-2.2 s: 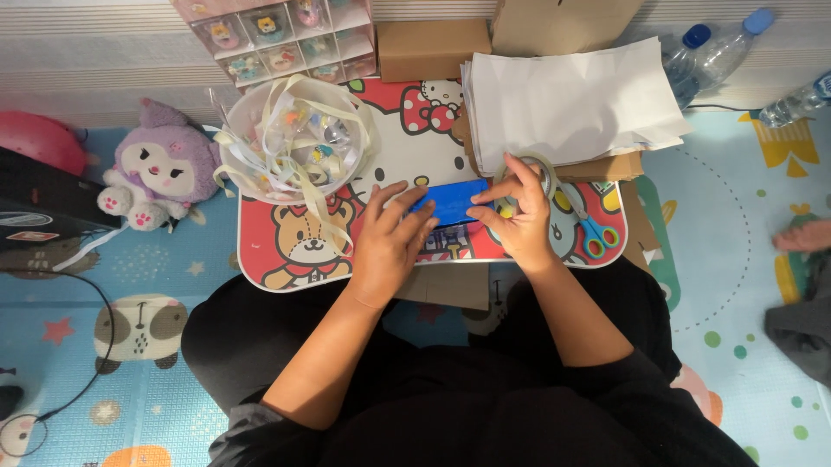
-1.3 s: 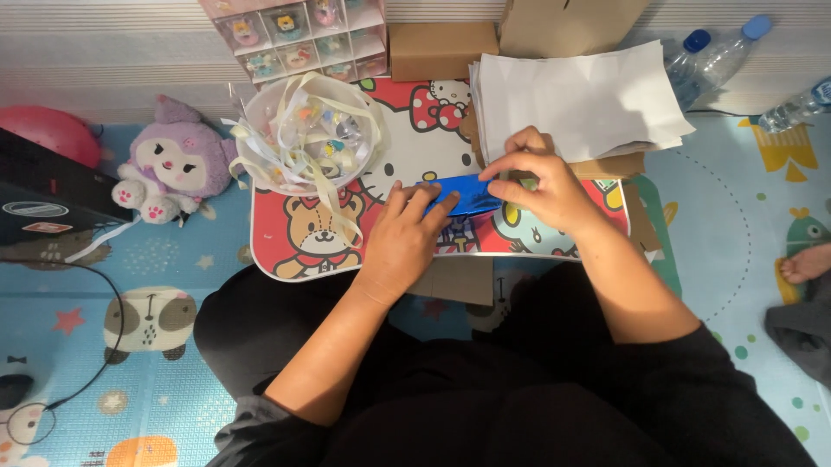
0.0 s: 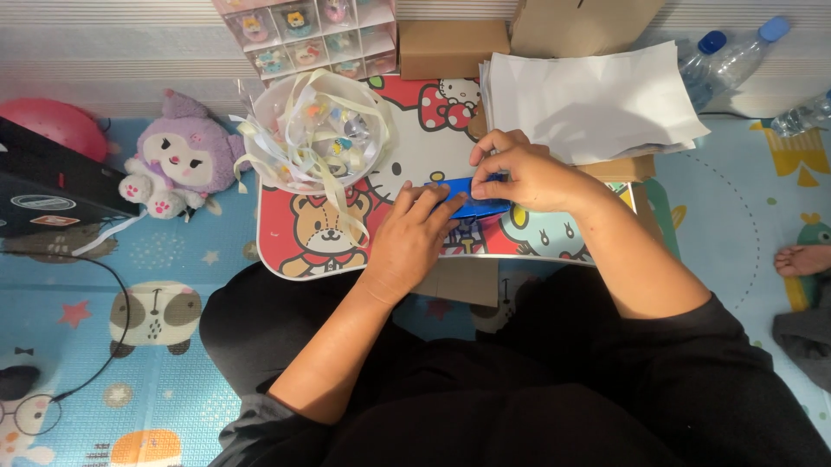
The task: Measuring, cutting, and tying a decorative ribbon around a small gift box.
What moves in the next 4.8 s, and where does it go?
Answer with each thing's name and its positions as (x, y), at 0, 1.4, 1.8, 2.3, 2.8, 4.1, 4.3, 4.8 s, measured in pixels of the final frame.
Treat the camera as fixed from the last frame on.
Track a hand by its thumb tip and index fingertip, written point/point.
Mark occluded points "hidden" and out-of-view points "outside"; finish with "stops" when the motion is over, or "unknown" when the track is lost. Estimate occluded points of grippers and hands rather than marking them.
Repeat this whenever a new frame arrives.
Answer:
flat brown cardboard piece: (460, 282) (460, 282) (460, 282) (460, 282) (460, 282) (503, 349) (614, 334) (643, 322)
left hand: (458, 221)/(463, 193) (455, 212)/(456, 193) (433, 214)/(412, 167) (461, 222)/(448, 173) (459, 205)/(454, 170) (343, 286)/(343, 260) (275, 360)/(291, 350) (290, 343)/(315, 320)
right hand: (473, 195)/(484, 194) (480, 239)/(493, 159) (474, 218)/(514, 148) (487, 215)/(520, 160) (492, 202)/(524, 151) (569, 376)/(565, 363) (677, 374)/(684, 357) (708, 370)/(730, 350)

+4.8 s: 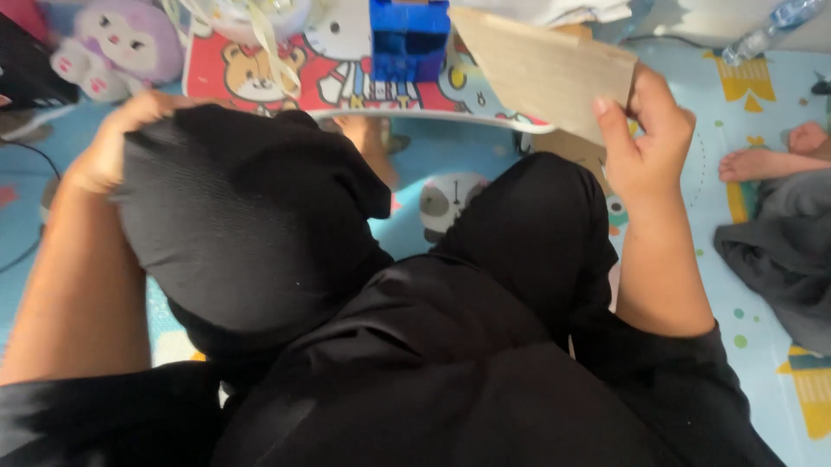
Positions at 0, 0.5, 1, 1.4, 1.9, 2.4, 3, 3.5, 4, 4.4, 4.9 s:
flat brown cardboard piece: (545, 75) (575, 83) (633, 54) outside outside outside outside outside outside outside outside
left hand: (194, 133)/(224, 119) (168, 178)/(188, 166) (217, 101)/(203, 124) (180, 93)/(164, 107) (192, 74)/(185, 101) (197, 72)/(190, 97) (196, 66)/(187, 97) (198, 67)/(190, 99) (193, 64)/(187, 95) (189, 61)/(190, 96) outside
right hand: (603, 107)/(620, 70) (614, 89)/(635, 46) (684, 61)/(712, 7) (675, 33)/outside (641, 19)/outside outside outside outside outside outside (456, 4)/outside

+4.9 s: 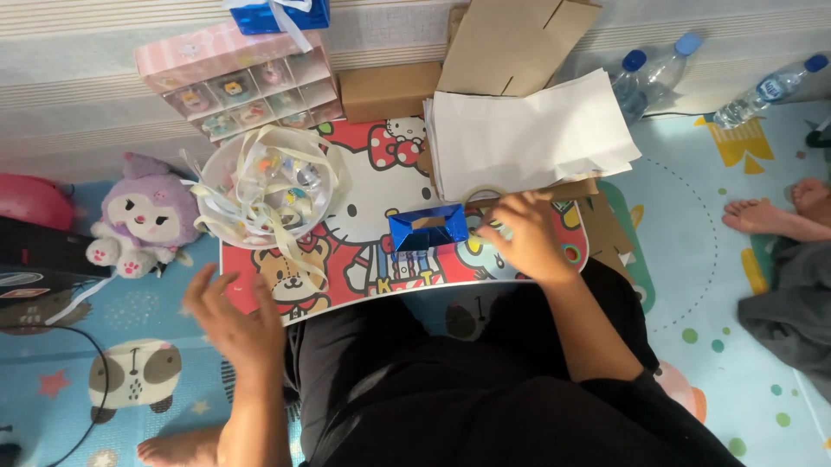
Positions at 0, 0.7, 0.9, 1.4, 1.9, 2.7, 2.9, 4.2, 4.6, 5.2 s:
roll of clear tape: (484, 210) (516, 199) (490, 219) (468, 228) (465, 223) (468, 229) (464, 229) (438, 115) (448, 160) (446, 179)
left hand: (257, 274)/(236, 275) (445, 255)/(420, 212) (509, 283)/(469, 188) (498, 285)/(452, 177) (464, 245)/(451, 187) (492, 273)/(440, 182) (471, 253)/(443, 188) (437, 127)/(420, 81) (450, 157)/(428, 121) (457, 174)/(431, 124)
right hand: (477, 230)/(486, 224) (537, 230)/(520, 219) (518, 260)/(501, 240) (499, 282)/(487, 253) (485, 273)/(475, 252) (492, 263)/(483, 250) (484, 264)/(477, 247) (468, 165)/(445, 144) (471, 205)/(449, 182) (463, 220)/(446, 201)

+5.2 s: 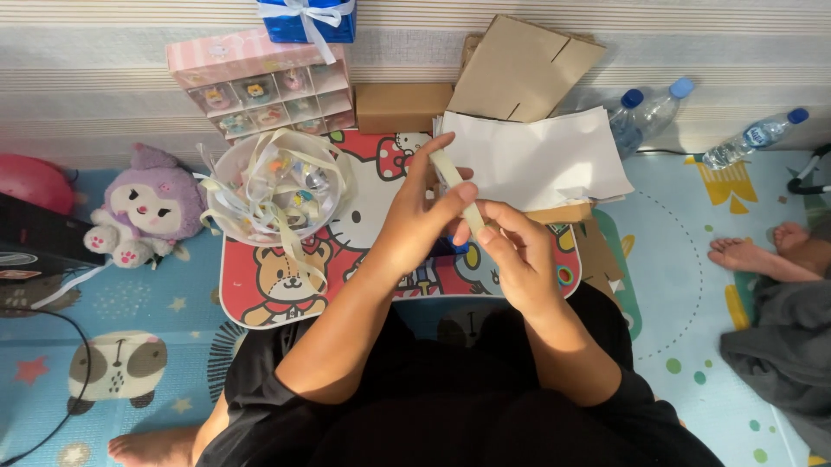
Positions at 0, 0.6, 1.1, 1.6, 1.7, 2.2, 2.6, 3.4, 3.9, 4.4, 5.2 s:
roll of clear tape: (458, 192) (461, 181) (464, 190) (472, 202) (470, 202) (482, 211) (485, 212) (496, 216) (497, 207) (465, 197) (468, 188)
left hand: (474, 187)/(450, 139) (482, 182)/(450, 141) (454, 175)/(460, 144) (427, 181)/(496, 141) (423, 186)/(498, 138) (455, 228)/(503, 135) (458, 244)/(496, 136) (499, 255)/(508, 163) (503, 259)/(515, 194) (458, 200)/(449, 130) (481, 203)/(458, 146)
right hand: (476, 231)/(460, 212) (488, 216)/(471, 199) (486, 238)/(476, 218) (498, 258)/(482, 236) (500, 258)/(480, 240) (493, 259)/(484, 246) (485, 275)/(480, 254) (499, 269)/(487, 247) (499, 266)/(484, 242) (479, 247)/(467, 228) (490, 224)/(473, 221)

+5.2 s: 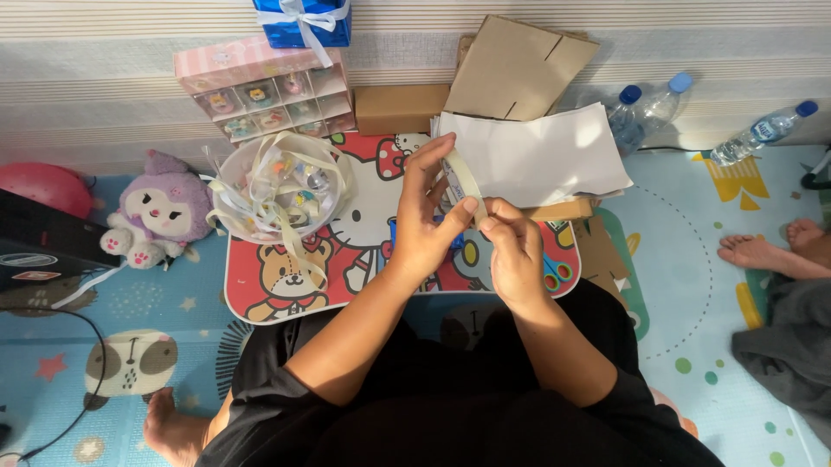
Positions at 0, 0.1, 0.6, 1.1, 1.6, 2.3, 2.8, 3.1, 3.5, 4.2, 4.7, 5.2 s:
left hand: (474, 200)/(451, 144) (479, 202)/(457, 144) (475, 200)/(461, 153) (472, 186)/(446, 144) (493, 208)/(443, 137) (498, 212)/(440, 132) (448, 169)/(457, 153) (424, 161)/(468, 167) (491, 204)/(445, 147) (445, 176)/(455, 167) (461, 186)/(445, 161) (462, 188)/(445, 164)
right hand: (486, 221)/(468, 219) (488, 218)/(471, 218) (485, 231)/(467, 222) (477, 238)/(459, 226) (489, 228)/(471, 230) (490, 224)/(473, 229) (485, 225)/(461, 226) (480, 233)/(455, 233) (495, 223)/(476, 224) (477, 226)/(455, 231) (478, 229)/(459, 238) (475, 232)/(461, 244)

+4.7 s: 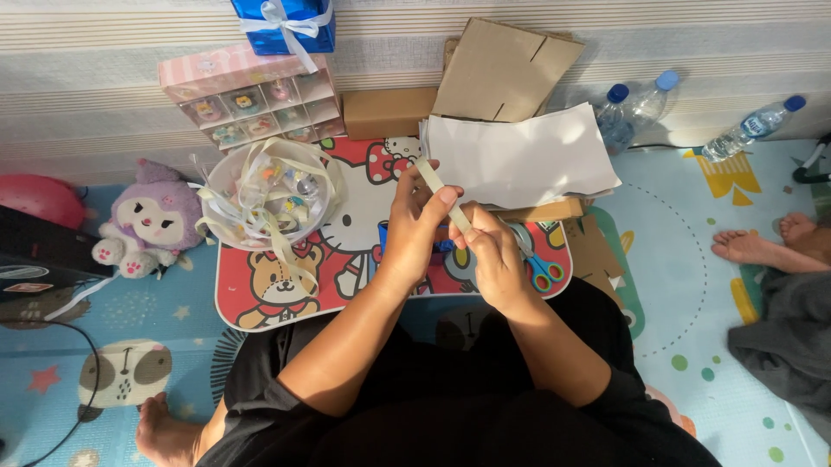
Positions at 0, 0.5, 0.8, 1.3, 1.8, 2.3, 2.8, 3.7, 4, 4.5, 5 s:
roll of clear tape: (443, 196) (443, 197) (442, 195) (469, 185) (482, 226) (501, 247) (508, 251) (501, 249) stops
blue-handled scissors: (539, 267) (539, 267) (539, 267) (539, 267) (539, 267) (539, 267) (539, 267) (577, 272) (588, 264) (572, 255) (571, 255)
left hand: (449, 187)/(434, 164) (450, 189)/(435, 167) (430, 171)/(444, 169) (466, 204)/(465, 195) (476, 201)/(470, 210) (511, 217)/(508, 210) (514, 228)/(521, 187) (515, 226)/(517, 185) (515, 230)/(518, 189) (515, 230)/(527, 190) (515, 229)/(533, 190)
right hand: (466, 229)/(449, 239) (463, 233)/(451, 244) (461, 234)/(440, 235) (465, 231)/(461, 207) (485, 231)/(481, 240) (498, 240)/(491, 253) (528, 247)/(521, 240) (595, 291)/(591, 266) (597, 291)/(598, 253) (591, 279)/(580, 247) (592, 274)/(580, 249)

